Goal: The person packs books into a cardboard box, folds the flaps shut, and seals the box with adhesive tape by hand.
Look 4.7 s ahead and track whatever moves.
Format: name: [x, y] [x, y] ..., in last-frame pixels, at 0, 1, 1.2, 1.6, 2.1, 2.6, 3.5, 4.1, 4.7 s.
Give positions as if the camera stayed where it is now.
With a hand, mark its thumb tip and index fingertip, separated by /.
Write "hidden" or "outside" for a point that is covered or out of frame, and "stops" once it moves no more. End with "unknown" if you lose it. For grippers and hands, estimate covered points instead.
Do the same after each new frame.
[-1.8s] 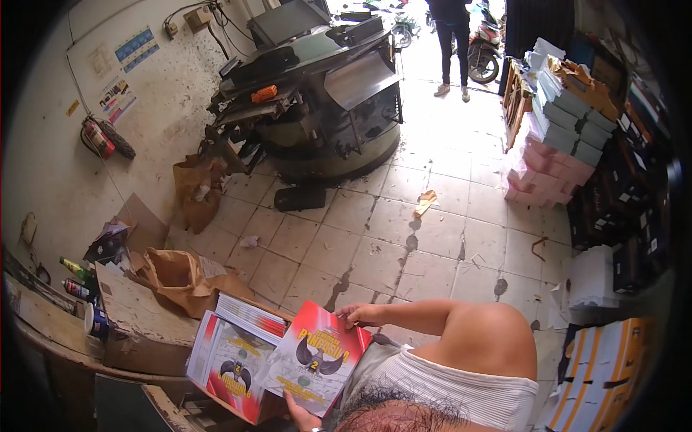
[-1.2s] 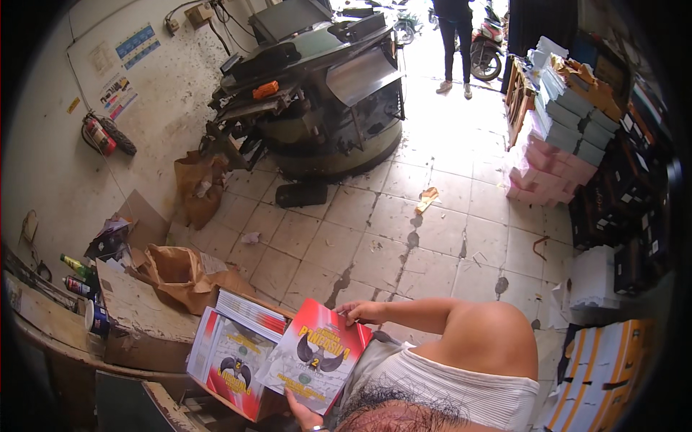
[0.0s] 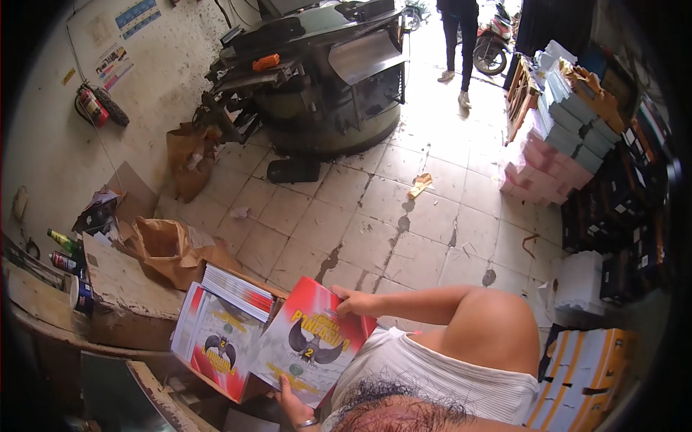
stack of red and white books with eagle cover: [309, 343] [300, 338] [283, 332] [275, 331] [265, 331] [241, 345] [248, 349] [256, 382] outside
left hand: [283, 377]/[284, 370] [264, 373]/[272, 359] [249, 366]/[249, 356] [238, 354]/[233, 348] [229, 342]/[227, 336] [206, 347]/[204, 343] [254, 384]/[259, 371] [260, 407]/[247, 402] outside
right hand: [338, 315]/[327, 304] [319, 312]/[317, 301] [306, 307]/[305, 297] [304, 308]/[301, 297] [302, 316]/[296, 298] [274, 344]/[274, 325] [283, 338]/[273, 328] [307, 316]/[297, 344] [176, 419]/[146, 404]

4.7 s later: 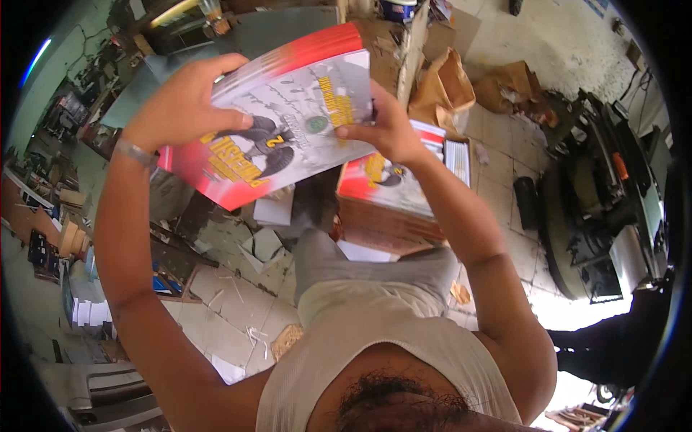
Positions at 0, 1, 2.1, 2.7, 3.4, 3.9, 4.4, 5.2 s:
stack of red and white books with eagle cover: [272, 127] [237, 107] [398, 173] [398, 167] [399, 168] [396, 167] [394, 172] [398, 163]
left hand: [239, 122]/[250, 78] [191, 141]/[185, 127] [362, 171]/[352, 169] [356, 175]/[339, 148] [103, 129]/[156, 133] [61, 166]/[84, 152] [121, 95]/[140, 93] [50, 174]/[70, 150]
right hand: [337, 134]/[342, 93] [290, 120]/[305, 90] [427, 193]/[445, 192] [413, 195]/[432, 195] [433, 195]/[447, 192] [427, 195]/[443, 187] [419, 197]/[429, 205] [430, 192]/[446, 183]

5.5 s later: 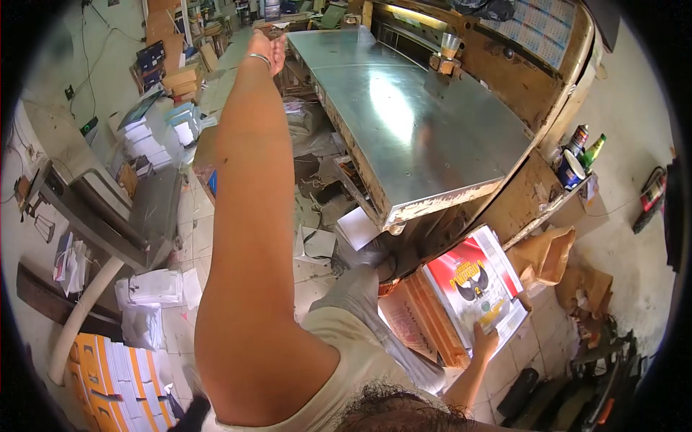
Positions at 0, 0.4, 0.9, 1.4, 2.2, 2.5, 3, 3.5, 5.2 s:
stack of red and white books with eagle cover: [474, 288] [475, 290] [476, 291] [478, 287] [480, 299] [471, 281] [473, 290] [471, 286] [450, 310]
left hand: [253, 28]/[284, 37] [250, 28]/[279, 36] [244, 34]/[270, 39] [240, 22]/[261, 33] [384, 150]/[384, 152] [386, 205]/[390, 204] [414, 276]/[417, 269] [421, 275]/[425, 265] [411, 289]/[418, 287]
right hand: [475, 325]/[488, 328] [477, 326]/[492, 328] [478, 324]/[493, 324] [479, 325]/[494, 324] [481, 335]/[495, 335] [475, 320]/[506, 320] [472, 330]/[505, 324] [451, 321]/[466, 304] [441, 346]/[462, 334]

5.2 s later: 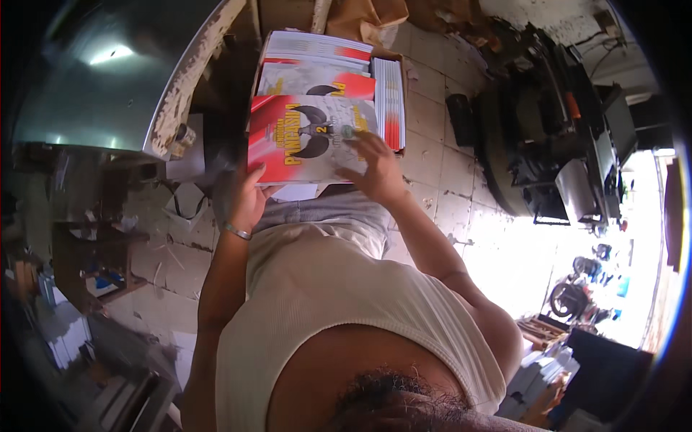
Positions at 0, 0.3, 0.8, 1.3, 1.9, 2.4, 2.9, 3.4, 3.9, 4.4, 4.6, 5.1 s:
stack of red and white books with eagle cover: [316, 135] [315, 159] [333, 125] [326, 65] [324, 63] [321, 62] [312, 58] [313, 58] [305, 59] [318, 62] stops
left hand: [260, 162]/[266, 149] [248, 189]/[254, 173] [262, 155]/[262, 134] [276, 87]/[261, 66] [277, 85]/[266, 66] [276, 83]/[267, 65] [290, 89]/[273, 65] [291, 88]/[274, 65] [323, 120]/[299, 83] [318, 127]/[296, 84] [314, 122]/[292, 82] [263, 125]/[253, 95]
right hand: [346, 171]/[352, 142] [378, 178]/[379, 168] [387, 145]/[389, 126] [367, 82]/[383, 72] [365, 86]/[383, 68] [363, 87]/[381, 61] [311, 92]/[310, 43] [314, 91]/[312, 45] [306, 88]/[307, 46] [292, 78]/[307, 39] [313, 71]/[337, 35] [368, 219]/[394, 200]

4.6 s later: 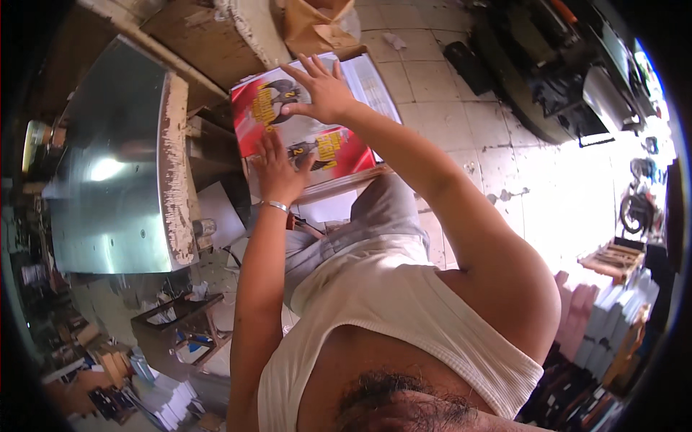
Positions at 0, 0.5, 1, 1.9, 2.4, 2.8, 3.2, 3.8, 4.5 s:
left hand: [313, 157]/[274, 130] [266, 186]/[242, 165] [296, 242]/[281, 224] [297, 273]/[274, 271] [304, 270]/[280, 265] [305, 269]/[278, 261] [304, 266]/[280, 257] [287, 193]/[306, 192] [272, 194]/[273, 187]
right hand: [283, 116]/[285, 66] [405, 227]/[425, 195] [384, 254]/[401, 214] [361, 212]/[370, 169] [382, 181]/[401, 148] [407, 162]/[432, 147] [411, 156]/[431, 137] [427, 225]/[443, 196] [423, 220]/[434, 189]

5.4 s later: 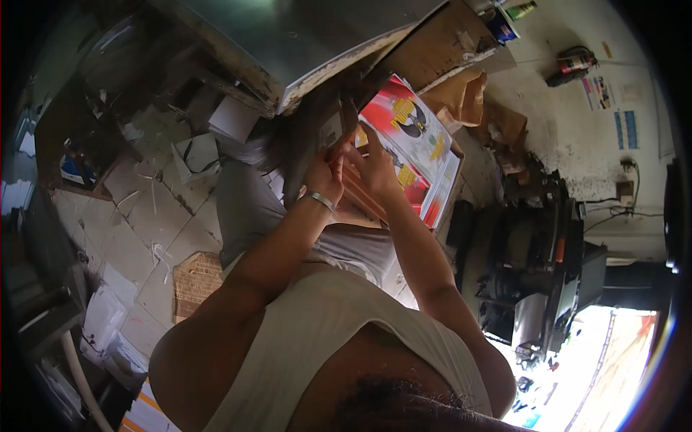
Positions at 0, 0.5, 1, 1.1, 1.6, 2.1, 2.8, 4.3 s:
flat brown cardboard piece: [322, 132] [315, 121] [312, 115] [309, 114] [301, 151] [295, 154] [293, 143] [278, 129]
scrap of orange-brown tape: [314, 149] [316, 137] [300, 130] [298, 130] [295, 161] [285, 181] [308, 148] hidden
left hand: [323, 147]/[327, 143] [297, 146]/[299, 142] [281, 139]/[288, 132] [279, 138]/[285, 132] [283, 160]/[289, 161] [270, 170]/[279, 178] [265, 159]/[271, 154] [269, 128]/[278, 129]
right hand: [346, 149]/[363, 129] [296, 155]/[326, 117] [310, 130]/[349, 110] [321, 116]/[352, 108] [289, 160]/[308, 117] [282, 192]/[298, 169] [303, 154]/[314, 133] [422, 229]/[413, 203]

